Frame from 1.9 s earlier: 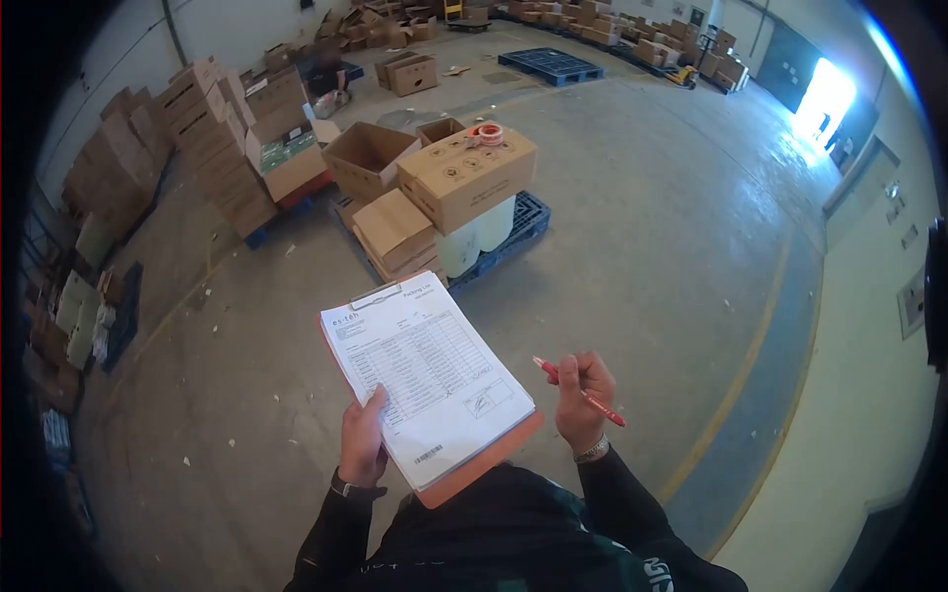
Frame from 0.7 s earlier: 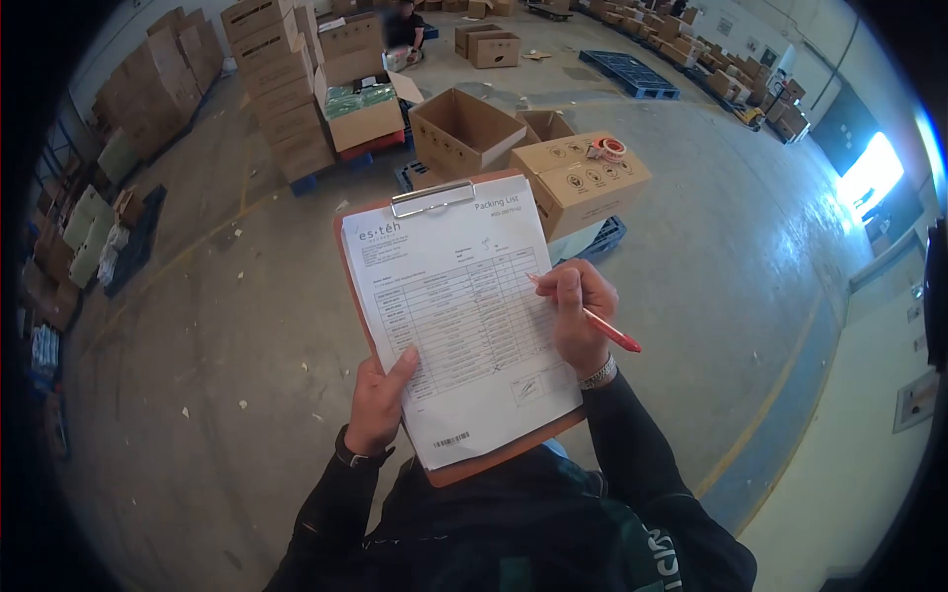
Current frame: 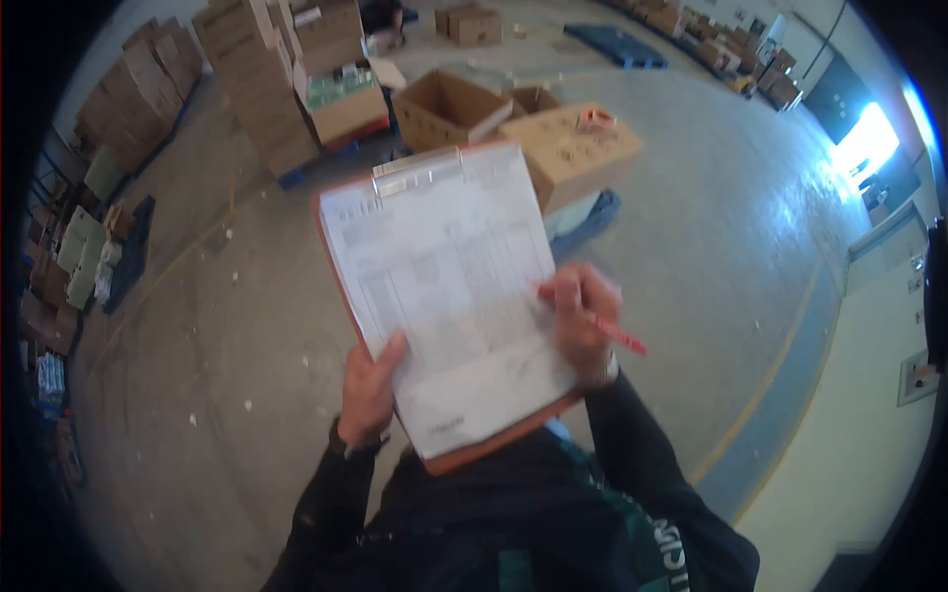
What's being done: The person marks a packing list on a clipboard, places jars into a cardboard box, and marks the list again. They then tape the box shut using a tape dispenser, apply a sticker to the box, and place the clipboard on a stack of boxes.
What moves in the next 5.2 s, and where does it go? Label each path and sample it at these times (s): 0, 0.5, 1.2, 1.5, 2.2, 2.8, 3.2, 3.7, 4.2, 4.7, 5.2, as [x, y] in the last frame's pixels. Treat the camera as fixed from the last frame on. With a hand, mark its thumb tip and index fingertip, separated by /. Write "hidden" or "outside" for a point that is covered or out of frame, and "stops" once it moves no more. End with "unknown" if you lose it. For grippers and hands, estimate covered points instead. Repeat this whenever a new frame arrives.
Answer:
orange clipboard with packing list: [447, 300] [446, 296] [349, 296] [335, 279] [302, 209] [289, 110] [312, 86] [341, 58] [354, 48] [356, 49] [354, 40]
red pen: [592, 320] [585, 315] [534, 292] [495, 245] [424, 152] [396, 112] [445, 143] [432, 117] [327, 143] [293, 198] [331, 169]
large empty open-top cardboard box: [452, 112] [452, 112] [452, 112] [452, 112] [452, 112] [452, 112] [459, 104] [445, 77] [359, 71] [309, 115] [325, 66]
left hand: [398, 327]/[413, 310] [394, 330]/[412, 313] [303, 330]/[312, 313] [293, 309]/[301, 299] [277, 223]/[282, 227] [267, 110]/[271, 118] [294, 78]/[294, 88] [327, 50]/[329, 57] [344, 39]/[349, 44] [348, 38]/[353, 44] [343, 30]/[350, 36]
right hand: [558, 262]/[552, 282] [538, 273]/[554, 297] [501, 250]/[507, 277] [464, 215]/[470, 236] [403, 142]/[404, 142] [394, 104]/[396, 101] [446, 143]/[457, 135] [437, 114]/[438, 117] [329, 141]/[331, 143] [302, 192]/[297, 199] [343, 162]/[342, 170]

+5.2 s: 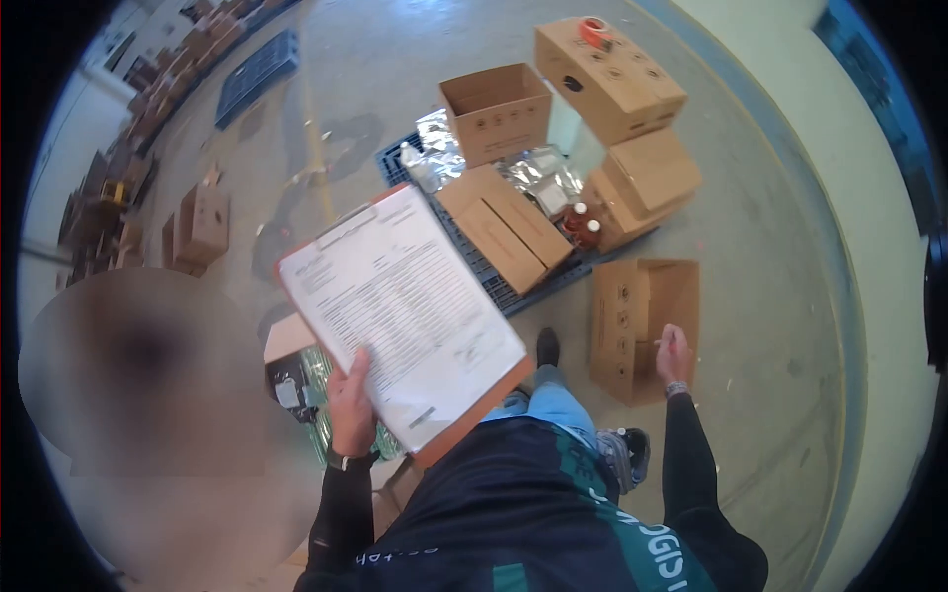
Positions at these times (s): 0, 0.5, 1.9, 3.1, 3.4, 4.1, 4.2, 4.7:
orange clipboard with packing list: [403, 320] [399, 325] [394, 305] [343, 323] [365, 318] [362, 322] [361, 325] [354, 328]
red pen: [670, 346] [604, 356] [580, 332] [509, 389] [529, 350] [532, 351] [531, 351] [515, 354]
left hand: [360, 352]/[369, 339] [346, 367]/[363, 344] [349, 371]/[355, 336] [297, 378]/[306, 355] [315, 379]/[323, 353] [318, 383]/[327, 355] [319, 383]/[326, 353] [313, 390]/[321, 361]
right hand: [668, 327]/[665, 332] [595, 338]/[562, 309] [537, 283]/[550, 311] [449, 367]/[471, 373] [469, 320]/[490, 333] [473, 320]/[495, 334] [472, 321]/[495, 335] [467, 323]/[480, 339]

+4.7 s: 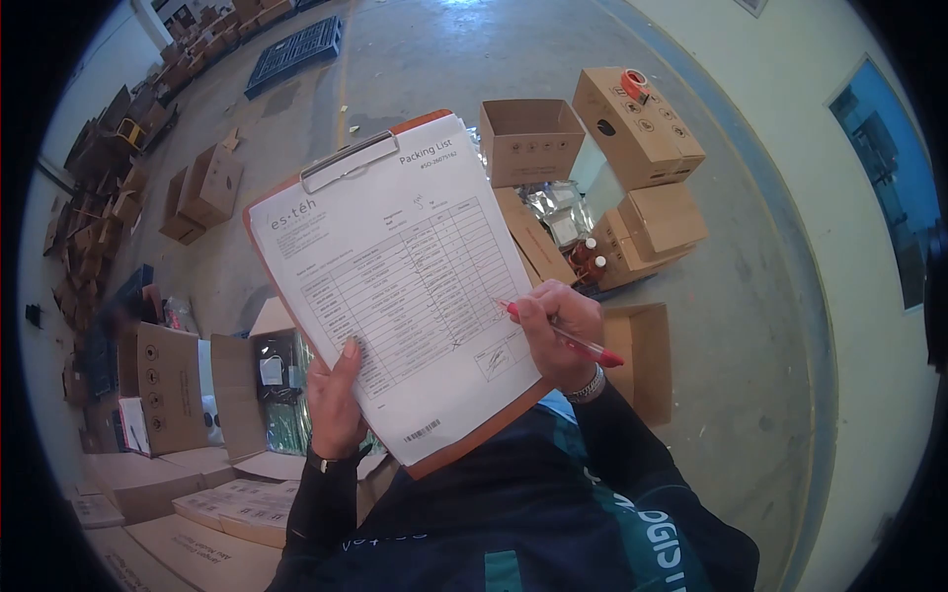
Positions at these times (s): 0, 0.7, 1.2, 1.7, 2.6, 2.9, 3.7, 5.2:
orange clipboard with packing list: [404, 290] [359, 305] [430, 335] [476, 318] [474, 383] [479, 368] [475, 356] [465, 256]
red pen: [563, 334] [618, 295] [531, 170] [526, 138] [483, 286] [523, 256] [518, 269] [563, 181]
small empty open-top cardboard box: [530, 141] [530, 141] [530, 141] [528, 126] [459, 253] [469, 240] stops
flapped cardboard box with red print: [533, 240] [533, 240] [533, 240] [533, 240] [533, 240] [516, 239] [516, 238] [517, 173]
left hand: [348, 343]/[358, 319] [320, 345]/[309, 332] [413, 342]/[402, 347] [464, 321]/[468, 340] [461, 388]/[468, 407] [468, 370]/[468, 390] [463, 354]/[461, 370] [445, 281]/[449, 280]
right hand: [525, 299]/[531, 317] [604, 263]/[597, 262] [523, 174]/[534, 157] [521, 149]/[528, 140] [485, 282]/[484, 282] [521, 261]/[523, 257] [516, 274]/[529, 262] [549, 171]/[541, 185]

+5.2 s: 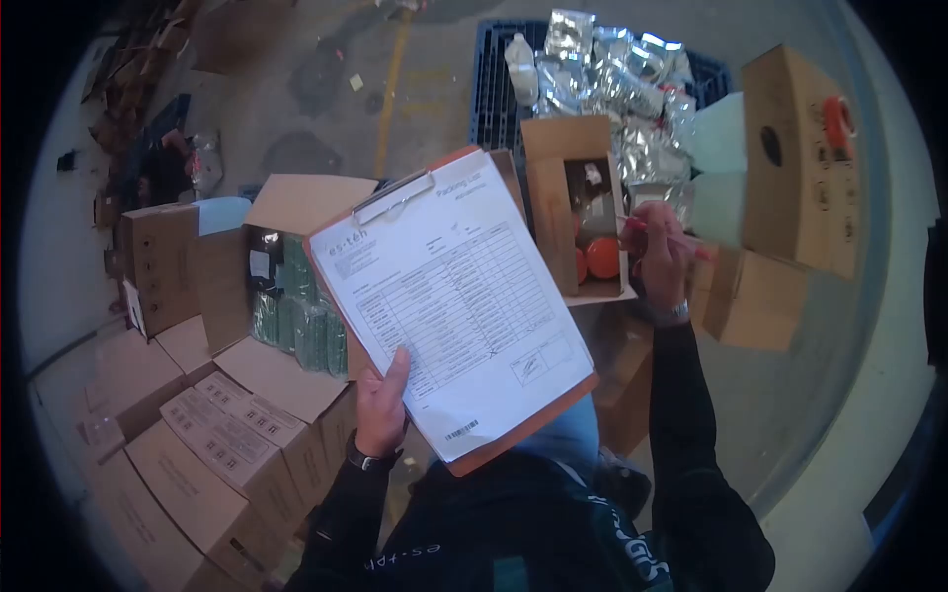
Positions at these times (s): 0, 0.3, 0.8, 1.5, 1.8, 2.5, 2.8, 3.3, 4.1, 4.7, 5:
orange clipboard with packing list: [452, 306] [456, 306] [459, 299] [452, 312] [450, 313] [409, 303] [439, 317] [442, 308] [438, 304] [423, 305] [428, 319]
red pen: [667, 237] [666, 348] [631, 374] [656, 413] [639, 429] [574, 459] [610, 448] [619, 434] [617, 433] [562, 483] [554, 479]
left hand: [401, 352]/[416, 333] [396, 354]/[412, 323] [392, 362]/[403, 317] [393, 384]/[403, 337] [391, 385]/[403, 339] [344, 386]/[341, 334] [357, 398]/[357, 354] [361, 401]/[357, 351] [351, 399]/[347, 346] [353, 397]/[350, 340] [359, 409]/[357, 350]
right hand: [656, 208]/[633, 215] [657, 311]/[628, 266] [586, 327]/[598, 338] [648, 370]/[630, 366] [625, 407]/[617, 375] [524, 459]/[541, 439] [575, 434]/[579, 405] [589, 385]/[602, 403] [596, 406]/[606, 407] [513, 476]/[545, 469] [508, 473]/[535, 467]

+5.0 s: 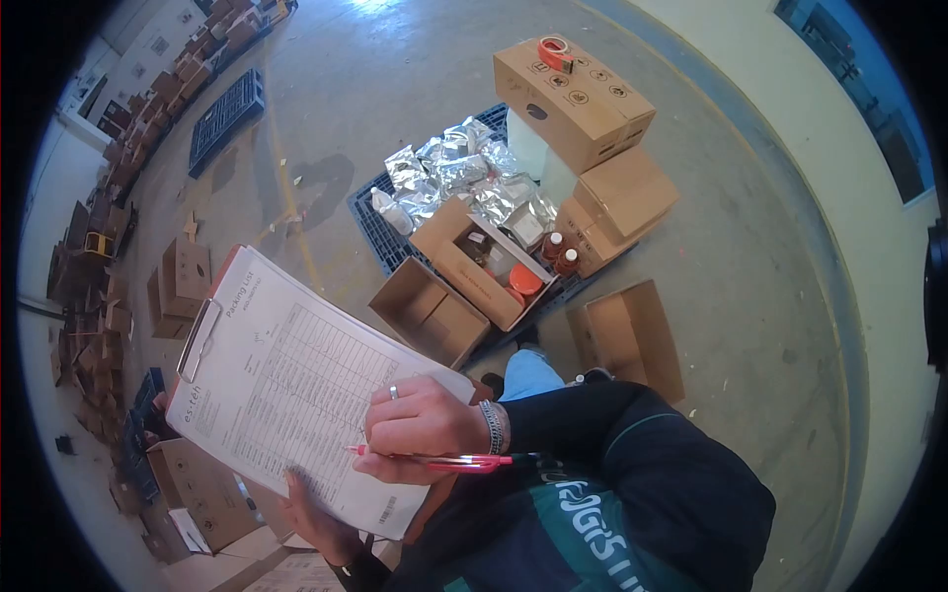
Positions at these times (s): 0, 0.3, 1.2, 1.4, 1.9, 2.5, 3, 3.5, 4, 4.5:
orange clipboard with packing list: [311, 400] [311, 397] [310, 392] [301, 398] [293, 408] [292, 417] [295, 419] stops
red pen: [432, 457] [435, 458] [445, 462] [437, 458] [420, 429] [427, 426] [418, 419] [398, 418] [392, 423] outside
left hand: [286, 475]/[286, 447] [285, 477]/[286, 448] [289, 478]/[289, 448] [292, 478]/[289, 453] [291, 479]/[287, 448] [291, 482]/[289, 452] [297, 488]/[295, 456] stops
right hand: [365, 459]/[397, 450] [364, 459]/[398, 449] [373, 460]/[398, 453] [376, 454]/[400, 449] [370, 428]/[382, 411] [371, 422]/[394, 402] [358, 406]/[382, 393] [338, 407]/[362, 382] [337, 413]/[356, 385] outside/[461, 581]

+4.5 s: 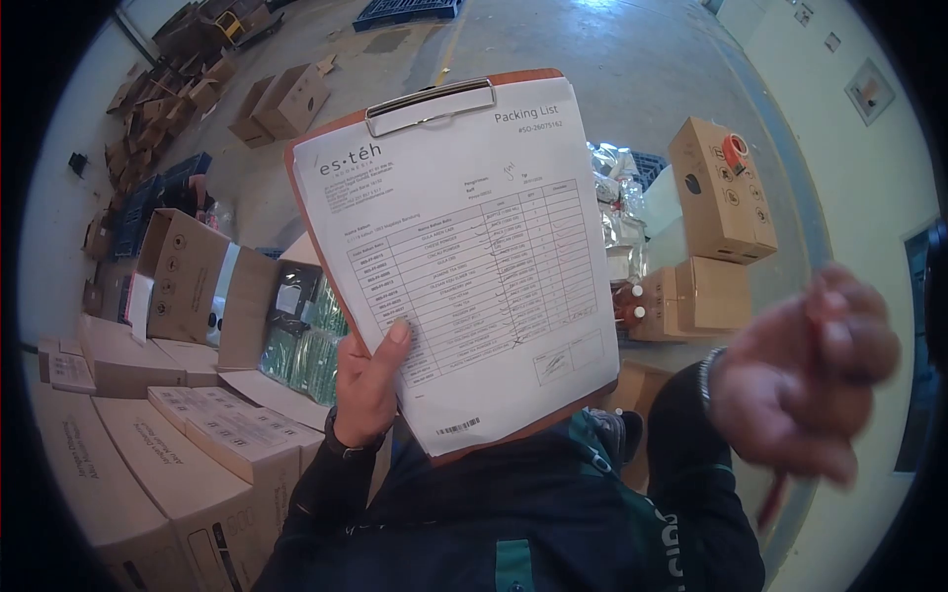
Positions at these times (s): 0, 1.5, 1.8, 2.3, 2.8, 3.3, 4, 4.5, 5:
orange clipboard with packing list: [456, 263] [458, 266] [432, 277] [431, 272] [458, 276] [490, 333] [487, 326] [484, 333] [481, 340]
red pen: [797, 414] [626, 344] [602, 336] [589, 314] [631, 250] [553, 301] [563, 301] [588, 264] [574, 294]
left hand: [398, 330]/[415, 298] [376, 331]/[391, 304] [351, 332]/[366, 312] [358, 317]/[371, 298] [406, 277]/[398, 277] [477, 323]/[465, 346] [476, 313]/[464, 333] unknown
right hand: [811, 508]/[792, 390] [566, 291]/[594, 315] [554, 284]/[587, 309] [553, 270]/[581, 294] [618, 221]/[604, 238] [550, 298]/[549, 300] [569, 293]/[575, 301] [578, 264]/[579, 273] [565, 284]/[564, 295]

